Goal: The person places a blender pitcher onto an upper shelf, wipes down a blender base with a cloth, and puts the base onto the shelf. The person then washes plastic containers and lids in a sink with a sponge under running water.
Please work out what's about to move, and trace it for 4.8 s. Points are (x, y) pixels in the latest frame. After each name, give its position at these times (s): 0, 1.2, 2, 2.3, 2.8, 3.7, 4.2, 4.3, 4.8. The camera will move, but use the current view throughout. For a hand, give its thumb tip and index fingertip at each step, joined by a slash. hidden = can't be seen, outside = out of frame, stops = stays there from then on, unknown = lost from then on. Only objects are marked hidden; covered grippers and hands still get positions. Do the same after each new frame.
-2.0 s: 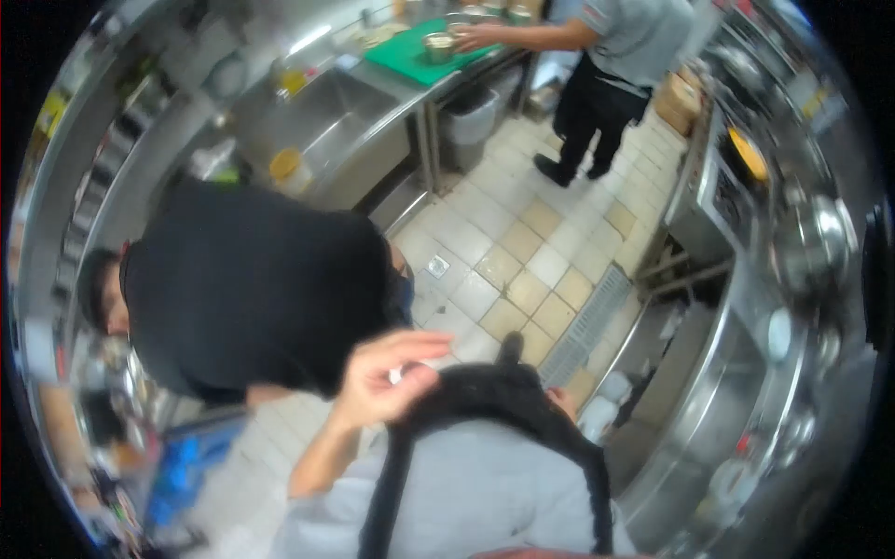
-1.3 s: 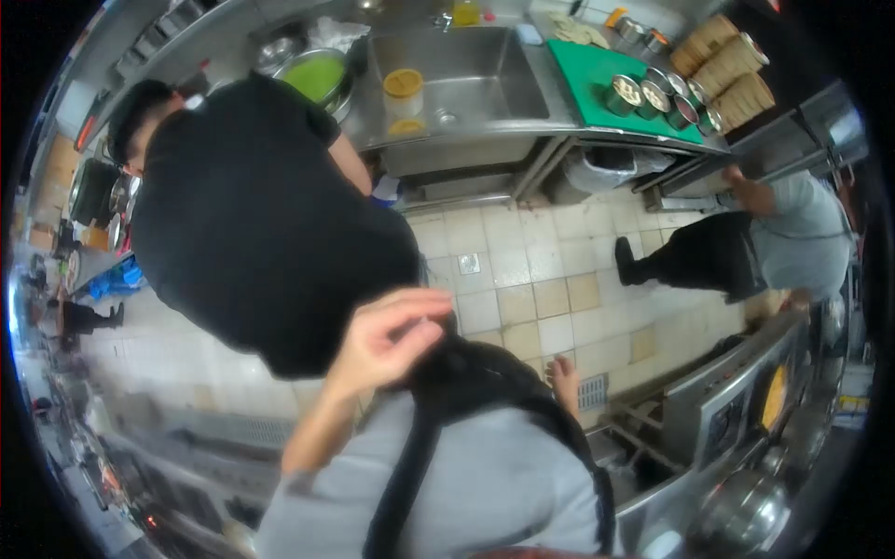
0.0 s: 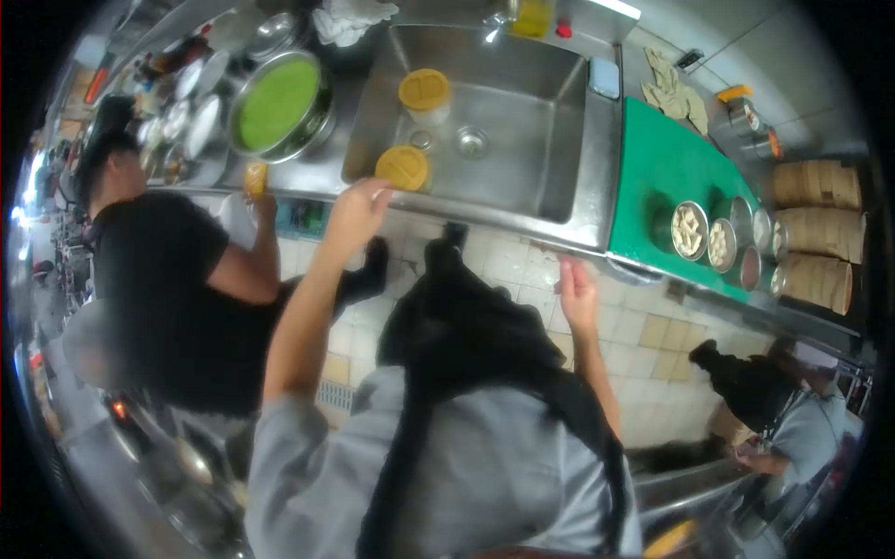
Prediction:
translucent plastic jar: (407, 177) (407, 177) (457, 152) (462, 163) (483, 153) (493, 143) (481, 116) (462, 108) (445, 108)
yellow plastic lid: (403, 168) (496, 170) (538, 200) stops
left hand: (386, 195)/(385, 183) (488, 153)/(495, 146) (442, 175)/(434, 171) (459, 172)/(444, 174) (482, 158)/(469, 171) (483, 144)/(475, 164) (472, 135)/(469, 149) (469, 142)/(462, 145) (434, 117)/(421, 118)
right hand: (565, 266)/(559, 259) (503, 166)/(515, 157) (545, 208)/(558, 195) stops

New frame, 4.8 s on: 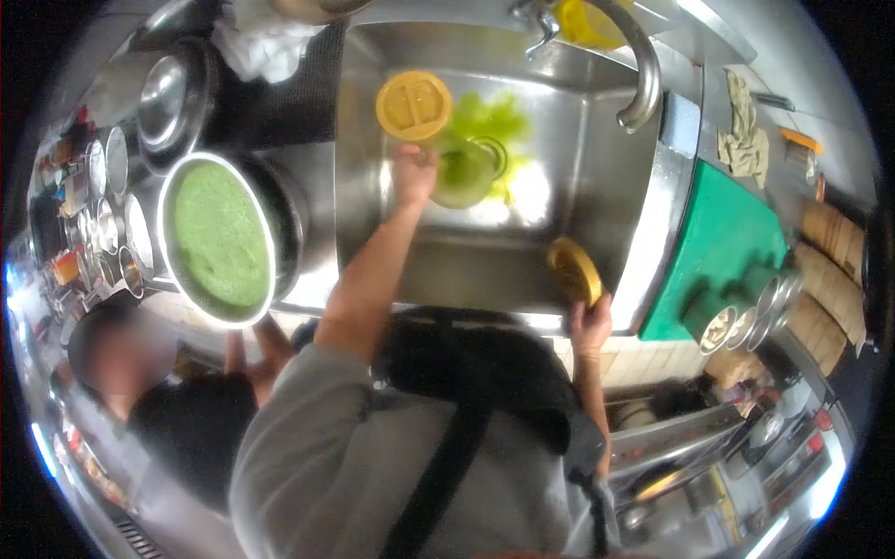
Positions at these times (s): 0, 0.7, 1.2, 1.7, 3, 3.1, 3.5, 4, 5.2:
translucent plastic jar: (460, 170) (507, 182) stops
yellow plastic lid: (575, 273) (574, 270) (576, 269) (572, 270) (576, 268) (578, 268) (574, 267) (555, 134) (628, 149)
plastic jar with yellow lid: (414, 106) (414, 106) (414, 106) (414, 106) (599, 196) (598, 177) (442, 112) (430, 116) (430, 116)
chrome faucet handle: (538, 36) (538, 36) (542, 33) (553, 26) stops
left hand: (436, 153)/(417, 149) (437, 97)/(447, 99) (518, 42)/(532, 43) (533, 49)/(528, 52) (600, 164)/(596, 154) (596, 152)/(587, 146) (421, 105)/(414, 109) (516, 130)/(503, 119) (582, 148)/(566, 102)
right hand: (582, 300)/(593, 287) (579, 299)/(593, 286) (580, 300)/(593, 287) (577, 301)/(592, 286) (579, 299)/(594, 283) (579, 300)/(593, 284) (577, 299)/(590, 286) (575, 149)/(594, 121) (645, 168)/(619, 143)

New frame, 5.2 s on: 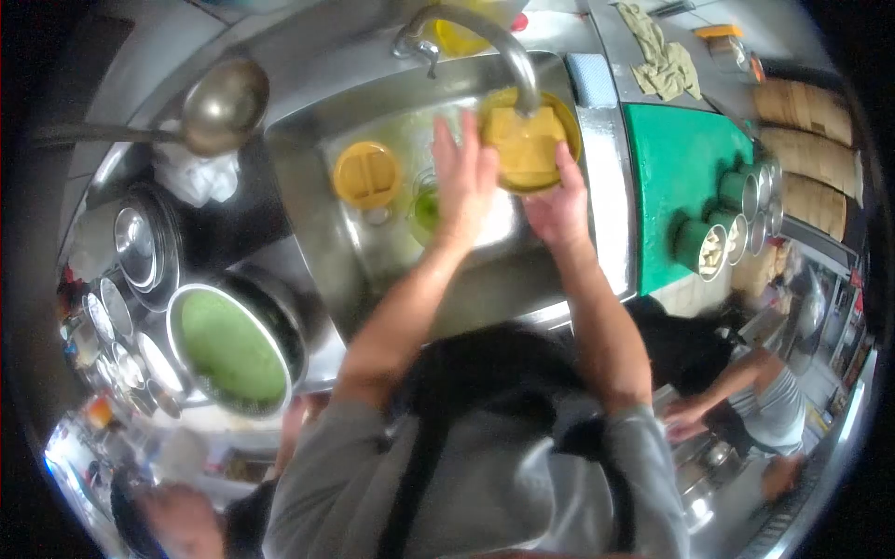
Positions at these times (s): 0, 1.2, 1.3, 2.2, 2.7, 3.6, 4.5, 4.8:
translucent plastic jar: (425, 214) (425, 214) (425, 214) (473, 166) (495, 125) (448, 181) (292, 500) (358, 438)
yellow plastic lid: (529, 140) (539, 190) (565, 190) (601, 225) (603, 226) (596, 248) stops
blue and green sponge: (592, 81) (592, 81) (592, 81) (592, 81) (592, 81) (512, 104) (571, 261) (547, 246)
left hand: (497, 153)/(466, 118) (490, 154)/(496, 137) (478, 171)/(481, 154) (489, 179)/(477, 172) (524, 160)/(514, 153) (489, 146)/(468, 156) (472, 255)/(456, 270) (531, 293)/(491, 263)
right hand: (561, 144)/(531, 131) (561, 235)/(562, 207) (583, 235)/(586, 209) (598, 267)/(602, 246) (586, 225)/(586, 204) (524, 123)/(524, 89) (528, 298)/(530, 228) (524, 283)/(532, 241)

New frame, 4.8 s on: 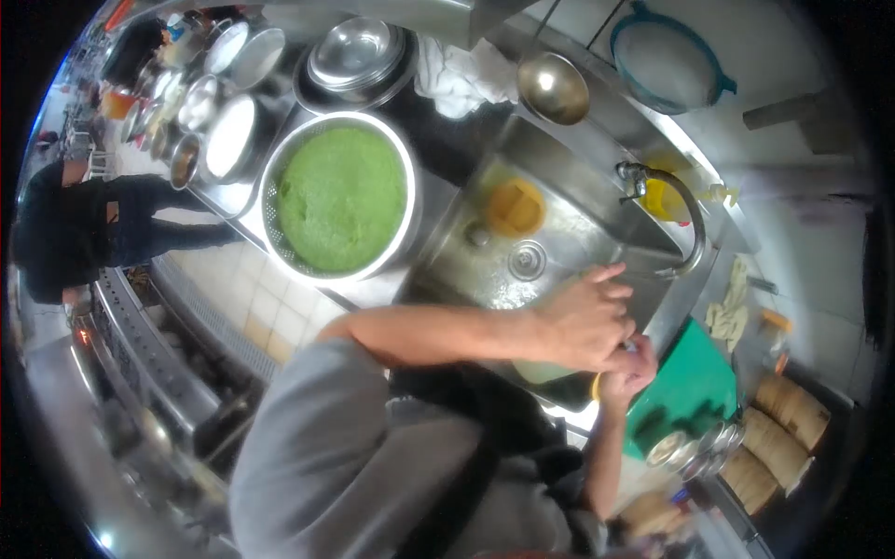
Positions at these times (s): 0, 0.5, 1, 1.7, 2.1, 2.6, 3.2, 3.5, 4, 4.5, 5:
translucent plastic jar: (559, 349) (545, 358) (529, 329) (549, 357) (553, 360) (582, 329) (613, 274) (606, 288) (593, 242) (625, 249) (668, 275)
blue and green sponge: (631, 348) (628, 376) (634, 376) (642, 375) (649, 382) (654, 354) (645, 262) (625, 239) (621, 267) (634, 294) (632, 326)
left hand: (631, 358)/(609, 330) (639, 354)/(617, 342) (634, 360)/(612, 343) (639, 314)/(607, 324) (637, 322)/(601, 330) (627, 276)/(606, 298) (595, 236)/(595, 258) (590, 273)/(584, 278) (602, 291)/(609, 279) (602, 295)/(604, 293) (619, 300)/(618, 301)
right hand: (620, 353)/(623, 339) (620, 363)/(628, 348) (617, 367)/(629, 347) (639, 375)/(638, 352) (640, 378)/(643, 357) (648, 349)/(645, 336) (653, 258)/(647, 253) (627, 244)/(628, 234) (612, 267)/(623, 253) (648, 285)/(643, 275) (651, 309)/(646, 301)

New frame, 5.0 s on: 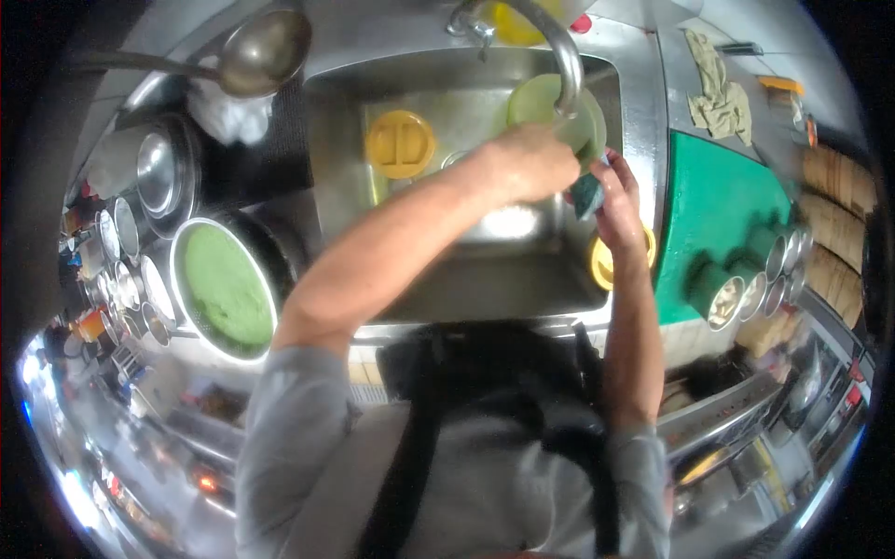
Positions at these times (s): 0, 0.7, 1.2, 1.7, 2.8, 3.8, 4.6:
translucent plastic jar: (557, 119) (555, 141) (507, 143) (484, 153) (482, 135) (493, 111) (514, 92)
blue and green sponge: (586, 194) (620, 201) (559, 172) (482, 143) (526, 158) (485, 148) (505, 134)
left hand: (541, 178)/(543, 178) (562, 134)/(567, 112) (547, 159)/(556, 124) (462, 184)/(402, 136) (429, 166)/(396, 130) (450, 105)/(478, 99) (481, 80)/(492, 81)
right hand: (596, 160)/(593, 148) (619, 194)/(632, 173) (505, 149)/(511, 116) (481, 141)/(470, 115) (548, 145)/(510, 122) (489, 133)/(492, 112) (528, 106)/(515, 93)

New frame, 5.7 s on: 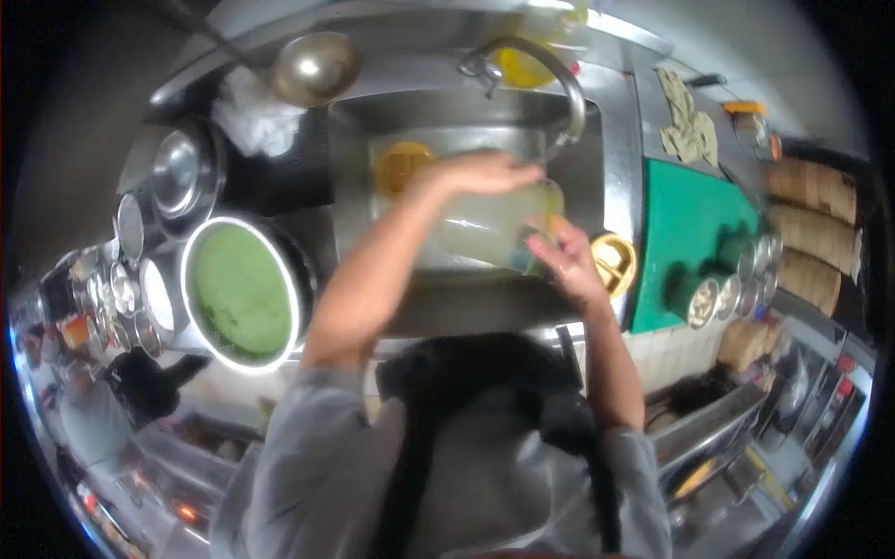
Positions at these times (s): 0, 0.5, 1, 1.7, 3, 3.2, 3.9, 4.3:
translucent plastic jar: (496, 224) (511, 225) (455, 275) (287, 178) (262, 166) stops
yellow plastic lid: (610, 266) (610, 266) (610, 266) (610, 266) (610, 266) (610, 266) (610, 266) (588, 250)
blue and green sponge: (529, 252) (566, 292) (483, 315) (538, 291) (577, 136) (550, 141) (412, 66) (412, 66)
left hand: (542, 176)/(524, 180) (421, 190)/(436, 168) (438, 308)/(454, 268) (286, 240)/(265, 225) (582, 154)/(566, 130) (551, 149)/(543, 116) (519, 125)/(515, 106) (570, 164)/(562, 145)
right hand: (528, 242)/(523, 224) (586, 238)/(548, 225) (473, 318)/(475, 302) (528, 287)/(532, 276) (598, 223)/(607, 201) (613, 274)/(618, 256) (605, 281)/(615, 262) (587, 249)/(588, 232)

